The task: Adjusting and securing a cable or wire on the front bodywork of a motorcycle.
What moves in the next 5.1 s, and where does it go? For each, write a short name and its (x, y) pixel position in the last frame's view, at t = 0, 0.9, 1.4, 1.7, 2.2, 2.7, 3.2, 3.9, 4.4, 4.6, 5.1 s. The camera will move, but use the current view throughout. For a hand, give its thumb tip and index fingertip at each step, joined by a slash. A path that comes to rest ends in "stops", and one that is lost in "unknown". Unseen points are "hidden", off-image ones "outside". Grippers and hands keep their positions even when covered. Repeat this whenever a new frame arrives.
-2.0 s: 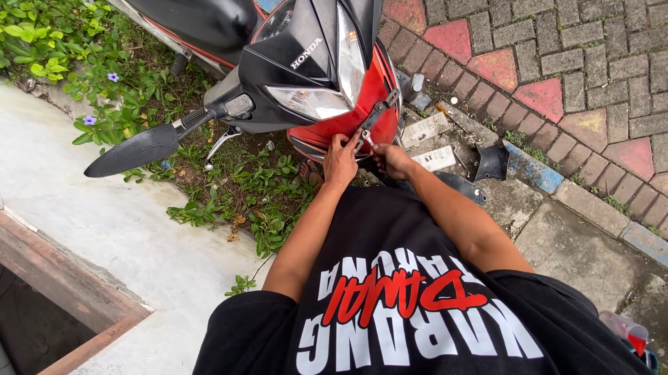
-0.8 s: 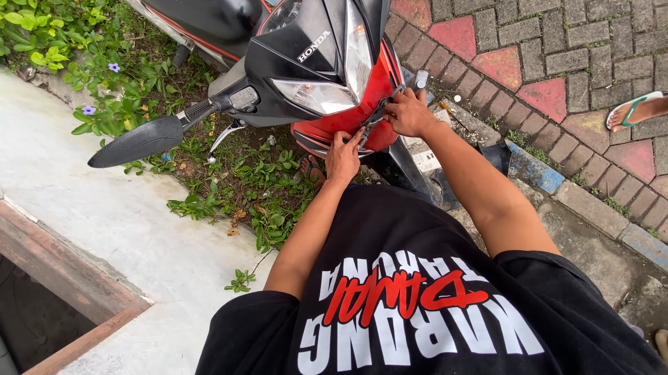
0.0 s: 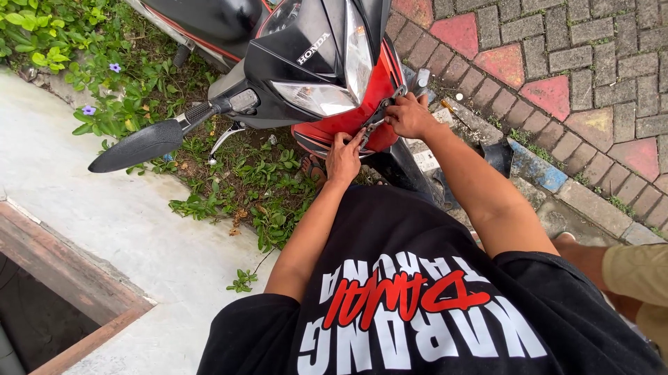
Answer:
small silver open-end wrench: (380, 121) (380, 121) (382, 120) (381, 120) (378, 119) (381, 124) (379, 148) (376, 118) (374, 119) stops
right hand: (386, 121)/(391, 118) (384, 117)/(391, 114) (386, 117)/(393, 113) (386, 115)/(388, 114) (387, 113)/(385, 110) (386, 124)/(392, 122) (381, 150)/(380, 158) (378, 115)/(385, 109) (379, 108)/(376, 108) (375, 110)/(372, 106) (372, 113)/(371, 109)

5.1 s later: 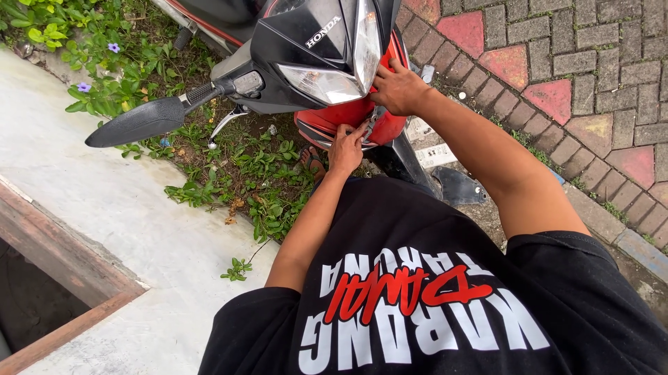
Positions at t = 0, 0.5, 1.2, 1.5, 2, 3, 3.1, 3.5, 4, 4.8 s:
small silver open-end wrench: (377, 112) (373, 117) (379, 112) (386, 122) (388, 123) (385, 118) (381, 129) (389, 134) (380, 112) (380, 110)
right hand: (378, 103)/(378, 100) (376, 109)/(372, 106) (381, 103)/(380, 97) (387, 121)/(394, 125) (394, 125)/(400, 124) (391, 119)/(397, 119) (382, 131)/(380, 139) (393, 135)/(399, 139) (386, 102)/(388, 99) (381, 100)/(377, 96)

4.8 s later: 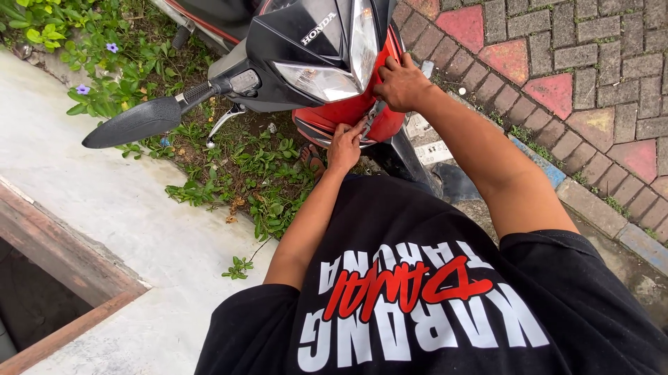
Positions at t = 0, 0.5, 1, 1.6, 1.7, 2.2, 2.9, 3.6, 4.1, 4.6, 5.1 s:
small silver open-end wrench: (378, 107) (383, 116) (382, 123) (382, 111) (381, 108) (376, 110) (379, 131) (380, 112) (377, 107) (375, 109) (382, 118)
right hand: (379, 97)/(375, 93) (387, 116)/(390, 118) (383, 127)/(384, 132) (389, 112)/(395, 107) (388, 106)/(394, 100) (381, 99)/(383, 95) (384, 133)/(382, 139) (387, 111)/(394, 104) (380, 99)/(384, 93) (379, 100)/(383, 95) (384, 119)/(387, 121)

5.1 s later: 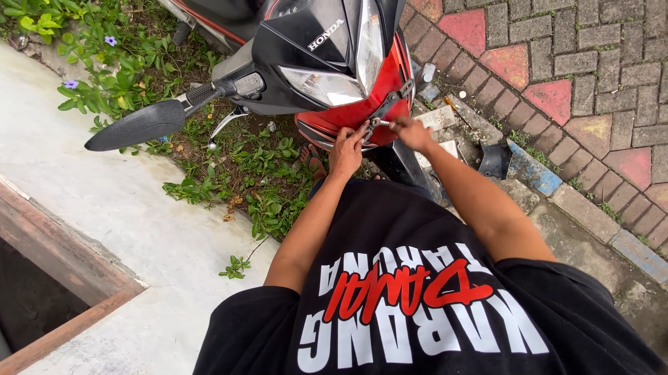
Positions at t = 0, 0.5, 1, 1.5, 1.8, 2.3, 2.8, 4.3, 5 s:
small silver open-end wrench: (385, 123) (395, 139) (386, 120) (381, 113) (386, 120) (400, 139) (386, 119) (387, 136) (387, 115)
right hand: (387, 125)/(390, 126) (397, 141)/(397, 147) (395, 122)/(399, 118) (387, 107)/(392, 100) (387, 122)/(393, 127) (402, 140)/(404, 145) (393, 119)/(398, 116) (389, 141)/(388, 150) (393, 116)/(396, 112)

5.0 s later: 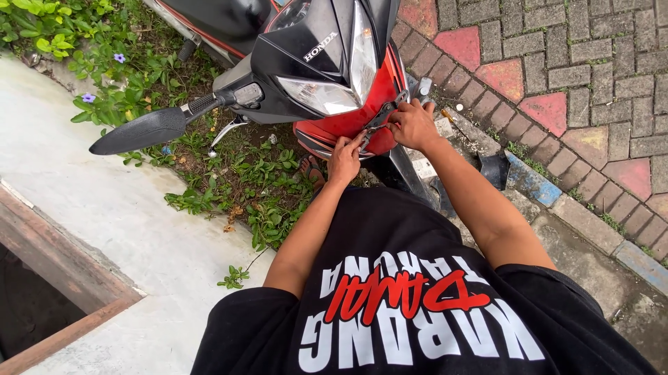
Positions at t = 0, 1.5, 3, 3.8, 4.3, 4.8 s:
small silver open-end wrench: (383, 125) (384, 126) (385, 143) (377, 121) (376, 123) (377, 143)
right hand: (390, 126)/(392, 122) (390, 127)/(399, 123) (388, 145)/(387, 152) (385, 119)/(390, 114) (380, 117)/(385, 110) (378, 145)/(376, 155)

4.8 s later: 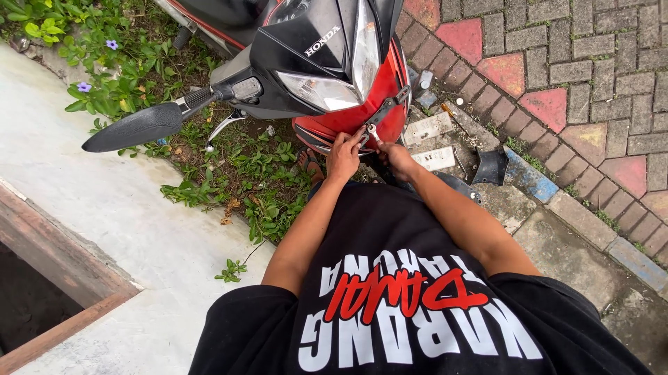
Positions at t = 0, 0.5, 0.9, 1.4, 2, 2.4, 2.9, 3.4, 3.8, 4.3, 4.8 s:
small silver open-end wrench: (378, 139) (387, 136) (384, 122) (377, 118) (378, 137) (389, 139) (382, 117) (381, 118) (377, 138) (389, 132) (380, 116)
right hand: (378, 141)/(377, 151) (390, 139)/(394, 142) (392, 123)/(397, 119) (383, 112)/(386, 105) (380, 140)/(380, 151) (393, 142)/(396, 146) (389, 117)/(396, 110) (392, 116)/(394, 113) (380, 145)/(378, 155) (397, 135)/(400, 135) (389, 117)/(393, 111)

